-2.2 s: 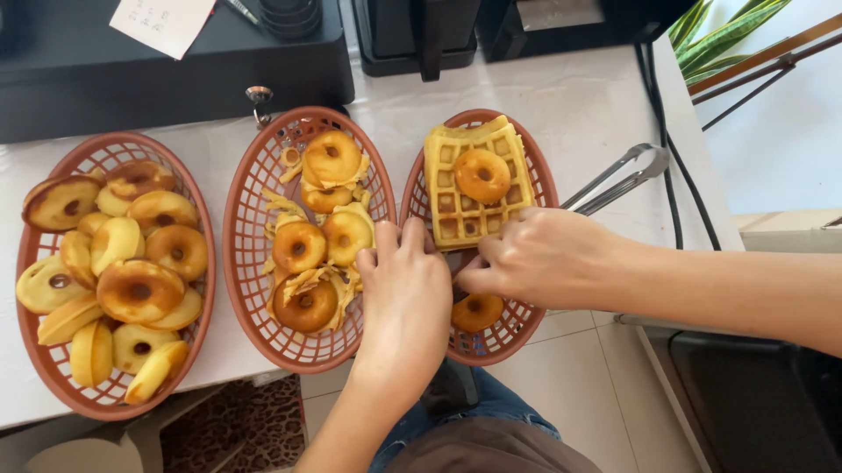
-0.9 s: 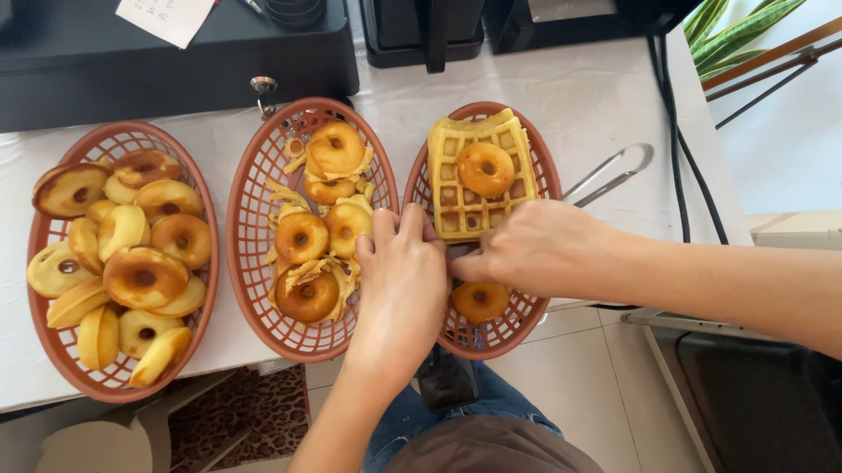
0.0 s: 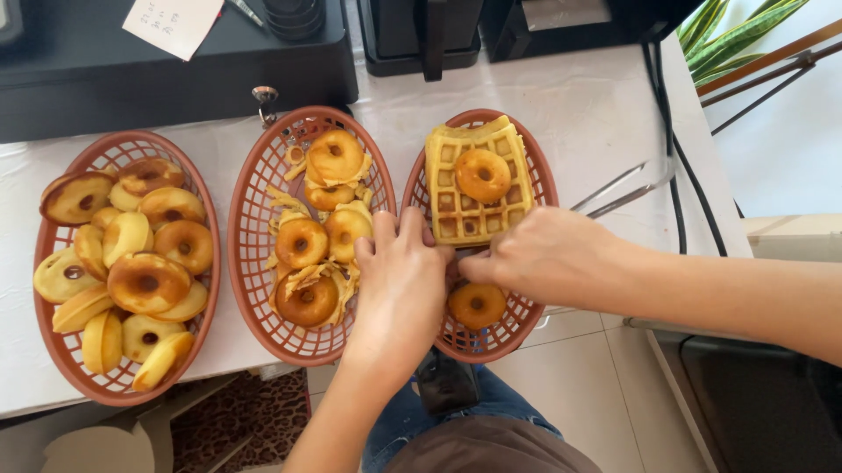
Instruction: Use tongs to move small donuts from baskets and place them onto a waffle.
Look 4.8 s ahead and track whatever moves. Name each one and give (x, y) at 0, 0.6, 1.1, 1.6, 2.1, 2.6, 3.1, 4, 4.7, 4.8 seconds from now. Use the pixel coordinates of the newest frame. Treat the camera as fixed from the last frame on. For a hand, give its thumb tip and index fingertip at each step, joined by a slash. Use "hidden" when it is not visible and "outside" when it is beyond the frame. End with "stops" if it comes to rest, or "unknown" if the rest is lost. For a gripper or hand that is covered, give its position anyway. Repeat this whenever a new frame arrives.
metal tongs: (576, 215) (642, 219) (564, 219) (624, 204) (665, 226) (607, 198) (551, 206) (594, 215) (625, 214) (664, 213)
golden-brown mini donut: (476, 305) (476, 305) (476, 305) (476, 305) (485, 283) (480, 279) (473, 288) (477, 283) stops
left hand: (446, 274)/(445, 279) (447, 265)/(445, 268) (434, 260)/(446, 258) (447, 270)/(446, 263) (476, 300)/(488, 252) (483, 310)/(464, 263) (482, 313)/(461, 271) (481, 308)/(457, 276) (486, 309)/(465, 269) (477, 276)/(465, 260)
right hand: (491, 259)/(487, 267) (524, 271)/(529, 258) (487, 258)/(475, 257) (536, 227)/(523, 232) (550, 279)/(565, 262) (544, 268)/(547, 265) (520, 285)/(508, 275) (498, 247)/(504, 242) (510, 257)/(524, 242) (534, 254)/(550, 235)

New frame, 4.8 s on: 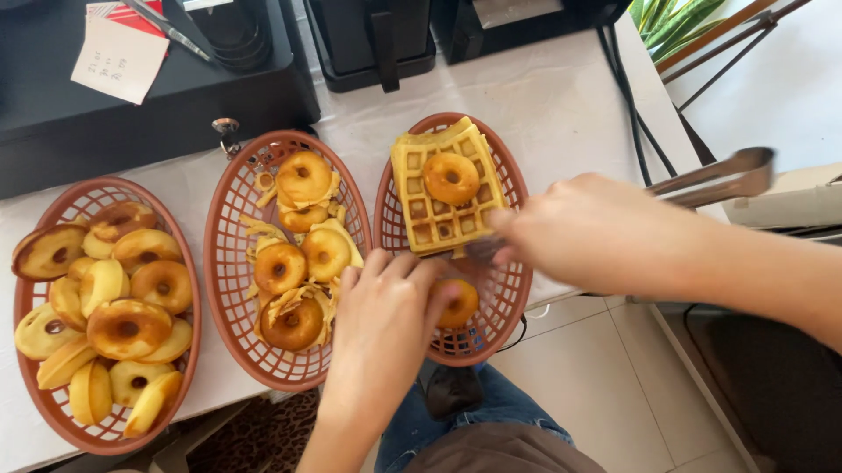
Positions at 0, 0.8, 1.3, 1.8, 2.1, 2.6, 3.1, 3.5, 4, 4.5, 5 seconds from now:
metal tongs: (631, 206) (628, 209) (664, 158) (603, 228) (585, 239) (581, 309) (591, 257) (574, 211) (577, 199) (525, 214) (578, 196)
golden-brown mini donut: (454, 302) (456, 297) (446, 212) (442, 210) (454, 236) (450, 245) (442, 286) (446, 307) stops
left hand: (452, 291)/(439, 275) (448, 331)/(443, 250) (438, 241)/(422, 176) (412, 237)/(421, 184) (426, 260)/(432, 213) (448, 279)/(425, 267) (424, 305)/(411, 258) (402, 296)/(407, 253) (427, 287)/(435, 274) (426, 263)/(425, 273) (433, 275)/(428, 281)
right hand: (508, 261)/(523, 239) (552, 306)/(538, 206) (566, 206)/(558, 152) (506, 224)/(533, 235) (489, 235)/(511, 250) (493, 262)/(505, 293) (539, 297)/(552, 275) (493, 255)/(474, 249) (506, 252)/(507, 255) (467, 260)/(482, 261) (499, 241)/(488, 234)

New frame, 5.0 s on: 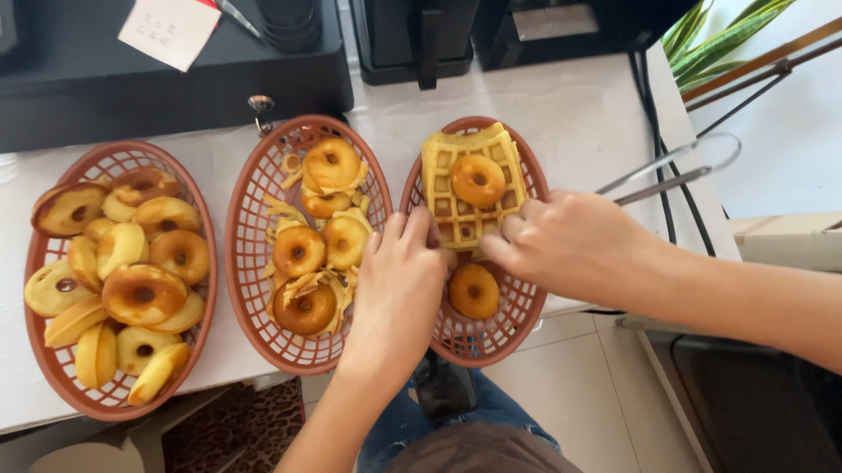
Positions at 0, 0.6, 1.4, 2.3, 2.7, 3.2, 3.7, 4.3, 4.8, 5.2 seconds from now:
metal tongs: (603, 204) (558, 233) (603, 200) (600, 94) (510, 165) (540, 142) (589, 136) (660, 135) (651, 244) (602, 240)
golden-brown mini donut: (474, 292) (474, 292) (488, 299) (471, 188) stops
pale mini donut with excess batter edge: (347, 240) (347, 240) (347, 240) (347, 240) (347, 240) (351, 240) (343, 250) (462, 287) (462, 295) (461, 295)
left hand: (452, 269)/(446, 274) (453, 267)/(451, 272) (453, 316)/(464, 272) (342, 288)/(334, 259) (273, 309)/(258, 283) (367, 264)/(316, 223) (350, 277)/(314, 228) (469, 285)/(441, 264) (430, 286)/(425, 281) (428, 284)/(429, 277)
right hand: (520, 241)/(509, 233) (500, 259)/(513, 258) (526, 297)/(569, 249) (540, 142)/(598, 129) (429, 256)/(451, 209) (449, 223)/(460, 150) (492, 216)/(506, 139) (563, 210)/(564, 178) (514, 282)/(556, 261) (503, 269)/(513, 256)

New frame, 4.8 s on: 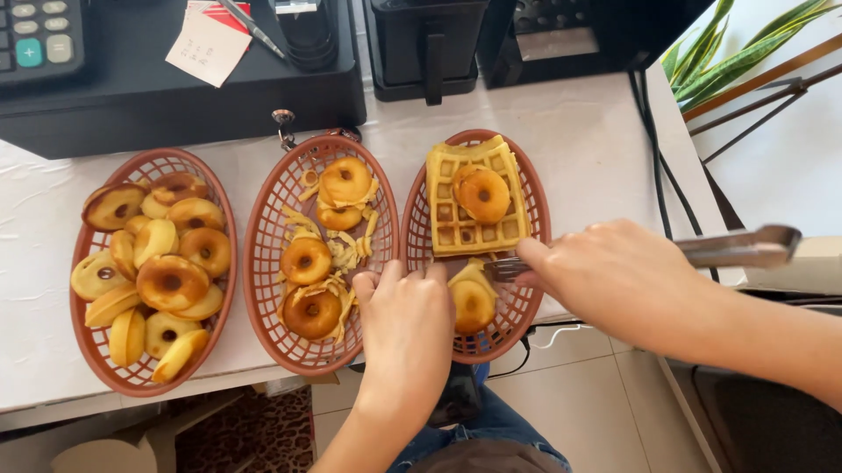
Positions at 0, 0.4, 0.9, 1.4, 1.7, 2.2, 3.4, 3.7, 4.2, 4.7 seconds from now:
metal tongs: (651, 256) (606, 253) (579, 276) (584, 240) (577, 235) (569, 236) (581, 222) (562, 229) (557, 228) (541, 217)
pale mini donut with excess batter edge: (471, 301) (471, 303) (473, 313) (478, 304) (481, 310) (481, 321) (475, 304) (476, 314) stops
right hand: (521, 290)/(562, 271) (511, 279)/(521, 266) (494, 285)/(501, 288) (507, 261)/(496, 261) (505, 270)/(492, 268) (502, 282)/(492, 281) (508, 273)/(499, 267) (497, 279)/(492, 277) (495, 278)/(490, 277) (490, 286)/(490, 288)

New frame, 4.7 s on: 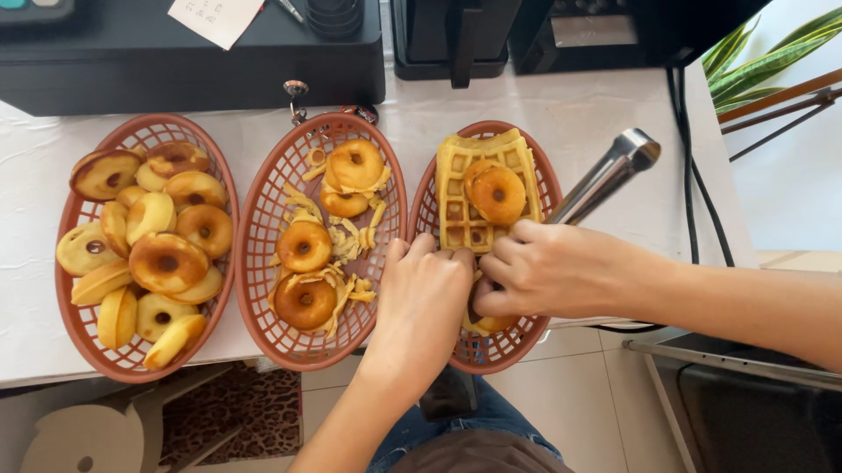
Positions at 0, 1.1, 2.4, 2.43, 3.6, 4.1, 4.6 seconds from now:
metal tongs: (566, 217) (574, 234) (586, 226) (585, 225) (617, 209) (568, 225) (572, 217)
left hand: (457, 271)/(463, 277) (460, 269)/(467, 282) (448, 263)/(465, 250) (449, 260)/(467, 250) (466, 299)/(466, 278) (438, 264)/(444, 275) (448, 275)/(453, 277)
right hand: (504, 286)/(504, 288) (508, 288)/(505, 287) (514, 270)/(499, 275) (513, 271)/(499, 275) (537, 258)/(522, 264) (493, 279)/(487, 279) (500, 269)/(498, 269)

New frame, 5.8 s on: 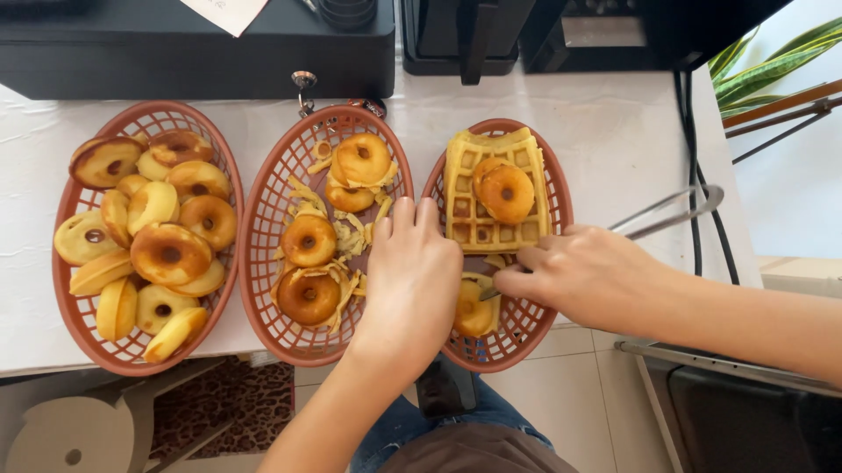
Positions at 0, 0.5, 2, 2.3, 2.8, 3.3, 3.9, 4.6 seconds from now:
metal tongs: (608, 236) (592, 232) (586, 242) (590, 243) (604, 227) (593, 236) (697, 214) (635, 234)
pale mini donut with excess batter edge: (474, 306) (479, 312) (484, 316) (485, 315) (484, 310) (483, 313) (492, 286) (491, 286)
left hand: (436, 262)/(437, 259) (450, 249)/(444, 259) (457, 267)/(451, 271) (459, 264)/(458, 277) (461, 267)/(450, 272) (455, 253)/(448, 263) (483, 261)/(482, 250) (473, 336)/(485, 319)
right hand: (531, 272)/(521, 277) (509, 266)/(495, 269) (506, 279)/(497, 281) (507, 278)/(502, 280) (509, 267)/(504, 270) (511, 271)/(500, 276) (591, 241)/(560, 222) (548, 276)/(518, 261)

